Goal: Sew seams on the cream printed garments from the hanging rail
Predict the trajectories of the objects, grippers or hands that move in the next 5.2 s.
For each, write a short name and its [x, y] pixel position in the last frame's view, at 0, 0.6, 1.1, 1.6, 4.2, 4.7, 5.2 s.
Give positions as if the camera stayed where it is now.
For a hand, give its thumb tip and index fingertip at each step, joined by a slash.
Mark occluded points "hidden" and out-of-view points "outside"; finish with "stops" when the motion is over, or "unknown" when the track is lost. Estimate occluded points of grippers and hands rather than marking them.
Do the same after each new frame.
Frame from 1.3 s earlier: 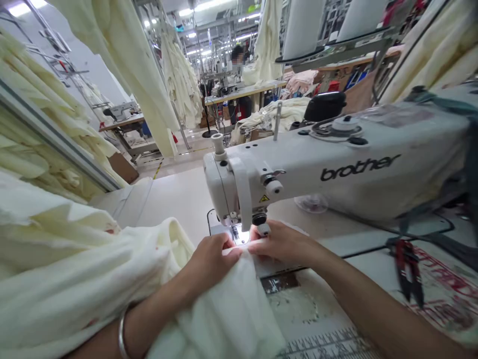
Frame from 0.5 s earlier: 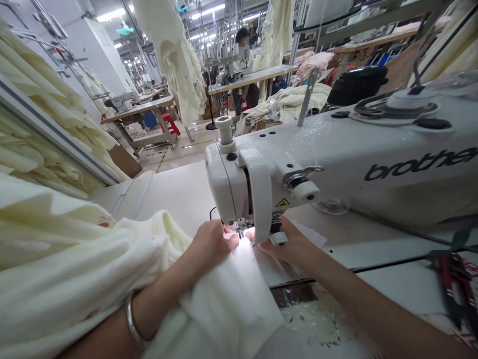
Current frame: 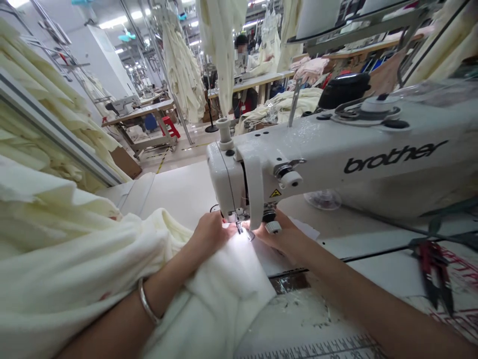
cream printed garment: [127, 274] [128, 271] [132, 266] [136, 259] hidden hidden hidden
left hand: [232, 225]/[234, 225] [232, 225]/[233, 223] [231, 225]/[232, 224] [222, 219]/[225, 217] unknown
right hand: [246, 223]/[246, 220] [266, 270]/[252, 278] [269, 272]/[251, 273] [253, 263]/[242, 269] unknown

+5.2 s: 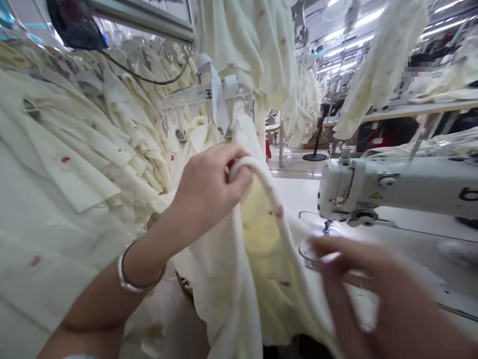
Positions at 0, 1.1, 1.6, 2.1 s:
cream printed garment: [243, 254] hidden [238, 206] [260, 209]

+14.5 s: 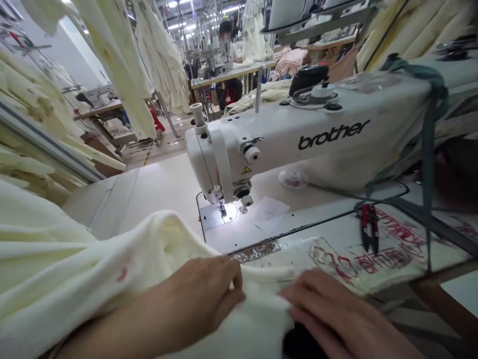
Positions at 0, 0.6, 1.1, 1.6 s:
cream printed garment: [119, 274] [127, 282] [139, 277] [133, 279]
left hand: [238, 289]/[237, 291] [259, 284]/[254, 276] [266, 280]/[264, 278] [265, 281]/[261, 273]
right hand: [288, 294]/[280, 305] [285, 273]/[282, 277] [289, 275]/[289, 275] [279, 275]/[272, 274]

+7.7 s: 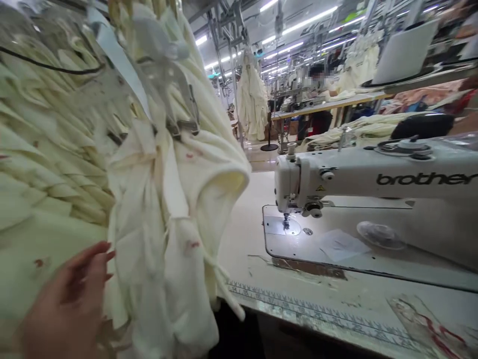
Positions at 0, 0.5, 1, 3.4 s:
cream printed garment: [142, 224] [59, 269] [123, 247] [205, 229]

